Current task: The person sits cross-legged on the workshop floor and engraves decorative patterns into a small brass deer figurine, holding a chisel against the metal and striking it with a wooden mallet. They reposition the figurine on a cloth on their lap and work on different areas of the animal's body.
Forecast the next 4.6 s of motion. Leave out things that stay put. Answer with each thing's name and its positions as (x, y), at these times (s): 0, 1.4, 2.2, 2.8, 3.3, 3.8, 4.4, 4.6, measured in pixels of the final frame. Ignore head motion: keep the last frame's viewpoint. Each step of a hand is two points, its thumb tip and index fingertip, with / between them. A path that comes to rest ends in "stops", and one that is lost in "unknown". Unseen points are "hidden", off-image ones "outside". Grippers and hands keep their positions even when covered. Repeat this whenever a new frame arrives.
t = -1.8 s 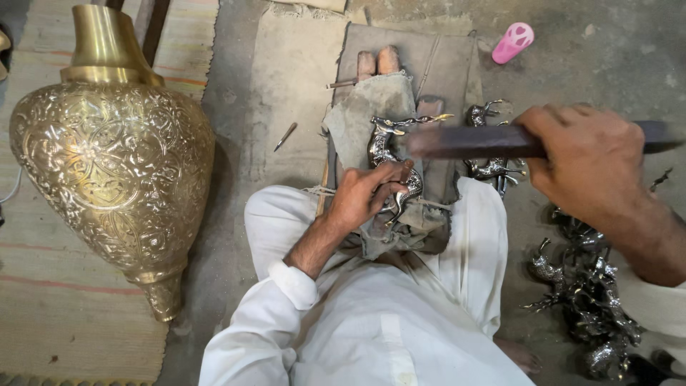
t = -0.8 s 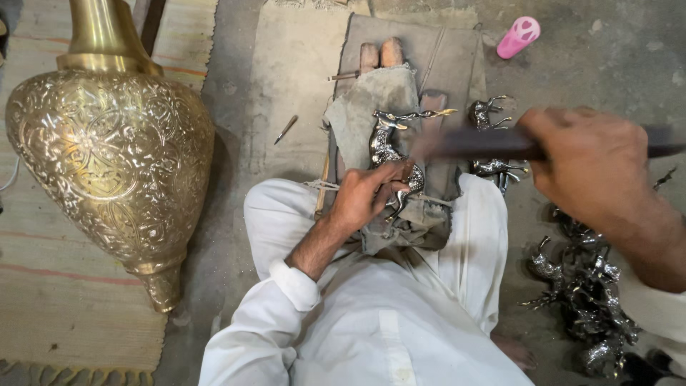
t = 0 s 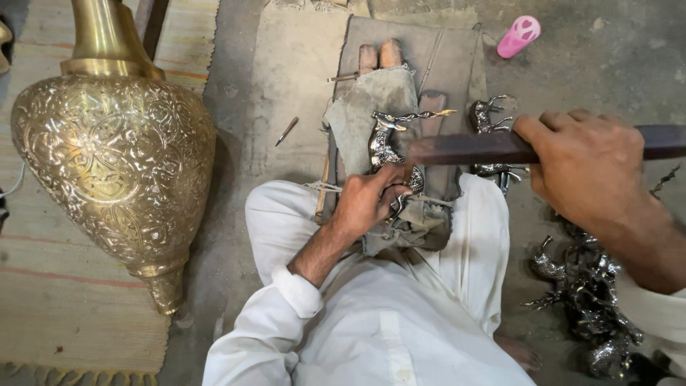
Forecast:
dark wooden mallet stick: (547, 147) (548, 154) (451, 195) (415, 185) (431, 179) (429, 188) (460, 181) (479, 194)
small chisel with red band: (399, 175) (406, 173) (339, 157) (364, 185) (374, 181) (377, 181) (358, 185) (333, 168)
shiny engraved deer figurine: (391, 163) (391, 163) (391, 163) (379, 148) (379, 145) (381, 146) (388, 153) (388, 153)
left hand: (405, 188)/(404, 168) (410, 184)/(409, 164) (356, 173)/(343, 160) (372, 203)/(364, 191) (381, 200)/(372, 190) (387, 198)/(377, 185) (370, 201)/(366, 187) (348, 183)/(339, 169)
right hand: (542, 161)/(531, 135) (544, 165)/(538, 139) (432, 211)/(458, 197) (400, 202)/(419, 187) (411, 200)/(426, 192) (411, 195)/(427, 189) (427, 198)/(448, 183) (449, 200)/(463, 200)

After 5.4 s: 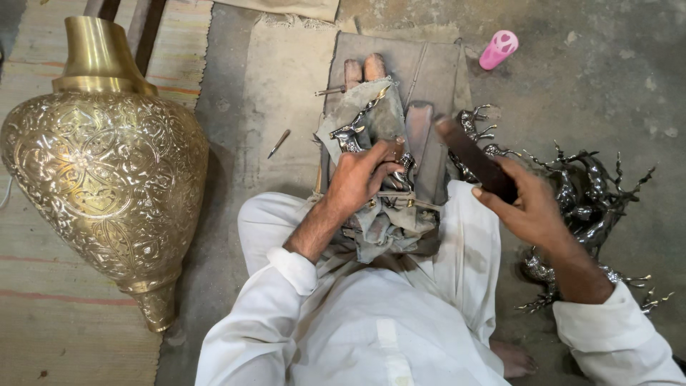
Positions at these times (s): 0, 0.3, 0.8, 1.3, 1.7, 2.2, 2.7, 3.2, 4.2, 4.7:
dark wooden mallet stick: (485, 169) (519, 145) (538, 147) (537, 148) (536, 148) (532, 147) (526, 144) (528, 147) (514, 140) (521, 143)
small chisel with red band: (397, 155) (397, 158) (393, 160) (393, 162) (392, 162) (392, 161) (393, 161) (386, 162) stops
left hand: (396, 167)/(399, 142) (382, 168)/(396, 154) (380, 169)/(394, 156) (378, 171)/(397, 154) (381, 170)/(396, 155) (376, 172)/(394, 152) (375, 171)/(394, 153) (373, 174)/(392, 153) (372, 173)/(386, 156) (373, 171)/(382, 158)
right hand: (475, 192)/(484, 165) (516, 166)/(500, 124) (527, 161)/(514, 122) (534, 157)/(522, 133) (533, 153)/(523, 132) (530, 161)/(517, 133) (527, 153)/(517, 130) (531, 153)/(512, 128) (517, 148)/(503, 125) (513, 145)/(507, 122)

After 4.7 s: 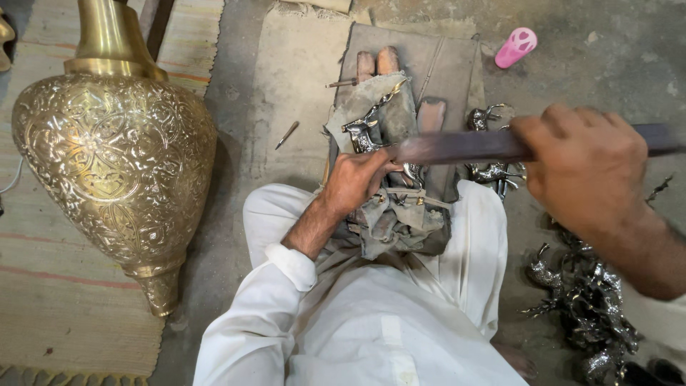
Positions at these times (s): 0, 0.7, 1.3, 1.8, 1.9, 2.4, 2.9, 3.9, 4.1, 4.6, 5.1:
dark wooden mallet stick: (536, 145) (535, 144) (518, 130) (530, 145) (508, 145) (511, 126) (488, 104) (449, 74) (475, 70) (483, 75) (457, 105)
small chisel with red band: (390, 160) (387, 159) (385, 156) (363, 146) (360, 147) (374, 151) (370, 147) (358, 151) (358, 150) (361, 152) (326, 141)
left hand: (381, 167)/(391, 154) (379, 169)/(391, 153) (378, 167)/(394, 147) (378, 153)/(371, 135) (377, 152)/(364, 137) (387, 162)/(374, 149) (379, 160)/(366, 145) (373, 163)/(361, 150) (373, 163)/(359, 146) (374, 168)/(360, 149) (350, 149)/(336, 131)
right hand: (527, 147)/(522, 123) (530, 157)/(518, 128) (523, 150)/(515, 121) (514, 165)/(513, 133) (498, 167)/(507, 140) (488, 146)/(479, 103) (480, 127)/(459, 89) (455, 99)/(435, 71) (452, 90)/(430, 66) (464, 89)/(441, 72) (469, 129)/(467, 102)

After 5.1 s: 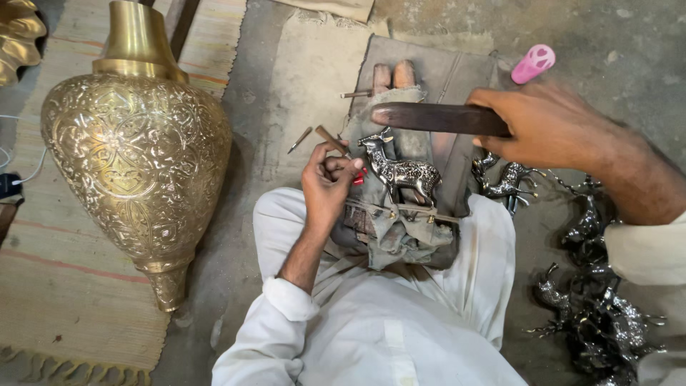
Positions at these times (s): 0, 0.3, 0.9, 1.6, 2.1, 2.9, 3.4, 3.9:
dark wooden mallet stick: (472, 120) (480, 127) (508, 104) (513, 106) (517, 112) (522, 109) (516, 104) (511, 108)
small chisel with red band: (339, 149) (374, 140) (377, 147) (379, 152) (382, 156) (384, 153) (389, 153) (395, 152)
left hand: (362, 158)/(349, 140) (386, 157)/(383, 134) (381, 159)/(385, 138) (378, 166)/(382, 143) (380, 169)/(381, 150) (384, 170)/(383, 148) (389, 171)/(390, 145) (397, 171)/(396, 149)
right hand: (483, 145)/(481, 118) (474, 155)/(481, 125) (488, 122)/(464, 87) (497, 123)/(480, 88) (501, 130)/(482, 98) (503, 125)/(486, 96) (504, 126)/(494, 95) (507, 132)/(498, 98)

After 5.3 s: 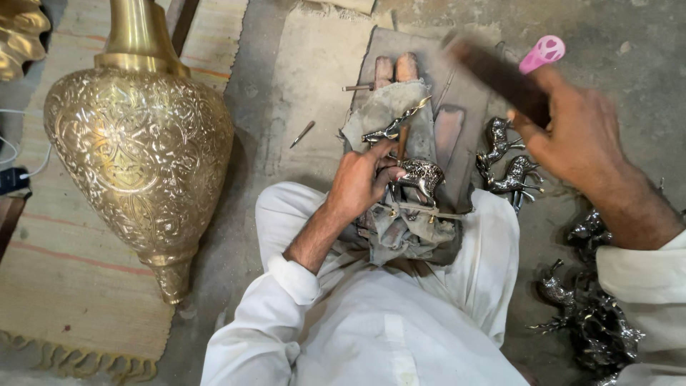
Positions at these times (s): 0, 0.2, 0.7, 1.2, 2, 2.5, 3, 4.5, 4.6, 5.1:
dark wooden mallet stick: (520, 91) (532, 134) (498, 179) (543, 151) (575, 161) (572, 170) (570, 169) (554, 162) (550, 157) (547, 158)
small chisel with red band: (401, 146) (383, 145) (393, 145) (421, 157) (433, 163) (430, 164) (426, 165) (412, 166) (417, 163) (417, 161)
left hand: (400, 171)/(394, 145) (392, 162)/(387, 145) (400, 171)/(396, 151) (429, 175)/(427, 144) (416, 175)/(430, 158) (417, 177)/(429, 158) (407, 175)/(426, 156) (396, 176)/(417, 156) stops
right hand: (512, 126)/(515, 97) (521, 152)/(505, 123) (487, 208)/(489, 183) (524, 163)/(548, 137) (566, 165)/(572, 144) (565, 175)/(567, 155) (559, 178)/(559, 153) (553, 172)/(545, 149) (543, 167)/(545, 144) (542, 165)/(544, 140)

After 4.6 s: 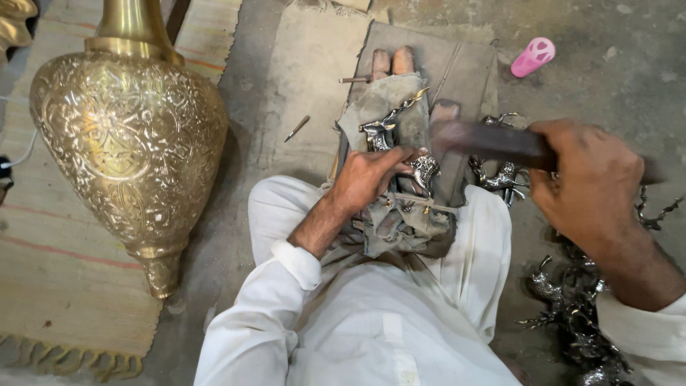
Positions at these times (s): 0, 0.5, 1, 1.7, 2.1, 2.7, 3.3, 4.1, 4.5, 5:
dark wooden mallet stick: (541, 151) (538, 153) (523, 135) (513, 105) (488, 153) (517, 132) (525, 124) (517, 115) (513, 131) (511, 103)
small chisel with red band: (412, 158) (412, 156) (403, 145) (400, 141) (363, 127) (398, 141) (397, 138) (396, 138) (384, 131) (385, 132)
left hand: (392, 172)/(412, 152) (392, 168)/(407, 151) (402, 160)/(397, 143) (399, 164)/(393, 139) (376, 150)/(370, 132) (396, 164)/(392, 140) (397, 160)/(394, 135) (391, 158)/(392, 134) (388, 151)/(386, 130) (389, 153)/(384, 130)
right hand: (535, 162)/(537, 139) (533, 160)/(536, 135) (520, 149)/(533, 126) (504, 137)/(507, 108) (485, 175)/(494, 153) (504, 144)/(502, 107) (513, 139)/(509, 108) (510, 133)/(511, 101) (508, 149)/(499, 120) (495, 123)/(489, 85)

